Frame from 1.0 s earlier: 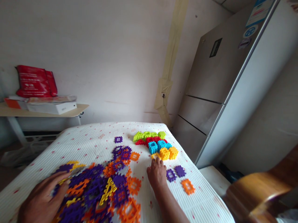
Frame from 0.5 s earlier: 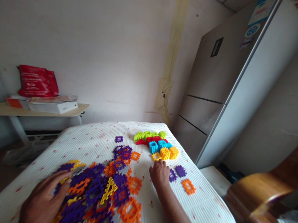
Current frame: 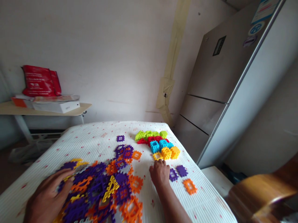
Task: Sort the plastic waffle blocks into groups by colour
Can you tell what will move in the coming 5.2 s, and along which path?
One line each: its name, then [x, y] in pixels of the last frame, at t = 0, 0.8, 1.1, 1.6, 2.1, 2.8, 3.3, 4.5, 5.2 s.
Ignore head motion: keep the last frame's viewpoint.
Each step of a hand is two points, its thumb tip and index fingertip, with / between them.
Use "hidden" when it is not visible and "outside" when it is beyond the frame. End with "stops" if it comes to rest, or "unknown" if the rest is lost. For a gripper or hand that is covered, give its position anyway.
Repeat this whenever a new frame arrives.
yellow triangular waffle block: [111, 188] [111, 188] [111, 188] [111, 188] [109, 189] [148, 164] [149, 162] [147, 159] [147, 159]
left hand: [70, 178]/[73, 172] [72, 178]/[75, 173] [73, 177]/[76, 173] [72, 178]/[76, 173] [72, 178]/[75, 173] [73, 178]/[75, 173] [73, 178]/[75, 173] [73, 178]/[75, 173] [59, 179]/[63, 174]
right hand: [155, 165]/[155, 165] [149, 162]/[151, 158] [150, 162]/[152, 158] [148, 162]/[147, 157] [113, 189]/[112, 190] [154, 160]/[150, 159] [148, 175]/[148, 174] [141, 171]/[143, 162] [145, 167]/[145, 159]

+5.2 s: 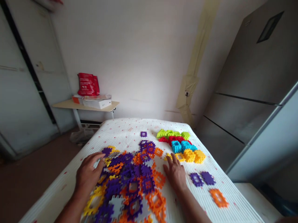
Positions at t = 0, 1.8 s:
right hand: [167, 164]/[167, 157] [163, 166]/[162, 172]

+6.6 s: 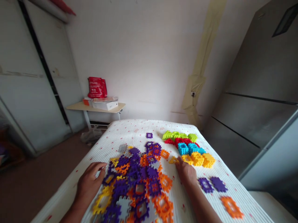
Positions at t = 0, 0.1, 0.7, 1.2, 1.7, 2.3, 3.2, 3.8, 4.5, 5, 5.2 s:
yellow square waffle block: [130, 148] [130, 148] [130, 147] [132, 146] [135, 146] [151, 170] [147, 173] [186, 157] stops
solid purple square waffle block: [135, 151] [135, 151] [135, 151] [135, 151] [140, 146] stops
grey square waffle block: [123, 148] [123, 148] [125, 151] [127, 154] [124, 153] [120, 151] stops
left hand: [103, 168]/[106, 166] [104, 168]/[106, 166] [131, 145]/[130, 141] [132, 145]/[131, 141] [130, 147]/[131, 148] [141, 177]/[149, 173] [145, 174]/[141, 169] [125, 162]/[123, 158] [125, 165]/[125, 162] stops
right hand: [178, 162]/[178, 158] [178, 163]/[178, 159] [179, 164]/[179, 157] [179, 165]/[178, 158] [173, 162]/[171, 160] [155, 172]/[155, 169] [146, 186]/[149, 169] [187, 162]/[187, 161] [188, 162]/[187, 163] [188, 166]/[187, 170] [186, 166]/[184, 169]

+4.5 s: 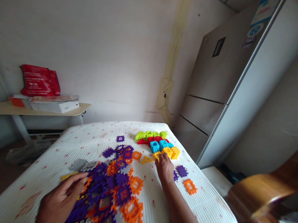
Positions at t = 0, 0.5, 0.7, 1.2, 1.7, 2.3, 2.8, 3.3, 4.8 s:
yellow triangular waffle block: [68, 176] [68, 176] [68, 176] [68, 176] [68, 176] [68, 176] [68, 176] [68, 176] [64, 182]
left hand: [83, 181]/[84, 177] [84, 181]/[85, 178] [84, 180]/[86, 177] [85, 181]/[85, 177] [86, 181]/[86, 177] [87, 182]/[87, 178] [79, 179]/[80, 176] [60, 188]/[66, 186] [63, 183]/[65, 182]
right hand: [159, 159]/[158, 160] [159, 163]/[158, 166] [157, 163]/[156, 166] [156, 162]/[156, 165] [161, 162]/[160, 163] [162, 161]/[160, 162] [150, 164]/[150, 168] [146, 166]/[144, 168] [146, 166]/[143, 167]

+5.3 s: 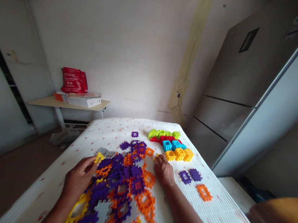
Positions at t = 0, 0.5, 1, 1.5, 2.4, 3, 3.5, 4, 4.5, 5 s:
yellow triangular waffle block: [99, 159] [125, 174] [132, 169] [158, 166] [158, 156] stops
left hand: [97, 163]/[96, 159] [118, 174]/[125, 171] [115, 172]/[122, 166] [77, 161]/[76, 160] [84, 162]/[83, 160] [85, 162]/[84, 159] stops
right hand: [158, 163]/[155, 161] [132, 175]/[133, 172] [142, 172]/[140, 172] [166, 167]/[162, 166] [165, 158]/[162, 160] [161, 159]/[157, 159] [155, 164]/[153, 168] [165, 166]/[163, 168] [166, 164]/[164, 167] [166, 163]/[164, 166]

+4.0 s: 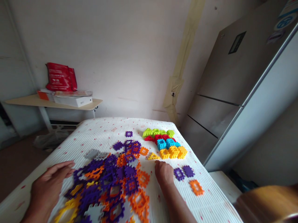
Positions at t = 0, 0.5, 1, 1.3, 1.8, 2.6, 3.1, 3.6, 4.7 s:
left hand: [73, 166]/[73, 164] [73, 166]/[73, 164] [74, 166]/[74, 163] [74, 165]/[73, 163] [74, 166]/[73, 163] [74, 166]/[74, 163] [74, 166]/[73, 163] [73, 164]/[73, 163] [86, 188]/[93, 184]
right hand: [159, 164]/[157, 166] [160, 162]/[158, 166] [160, 162]/[158, 164] [152, 165]/[148, 165] [152, 163]/[149, 166] [157, 162]/[155, 165] [157, 162]/[155, 164] [156, 162]/[154, 165] [153, 165]/[150, 166]

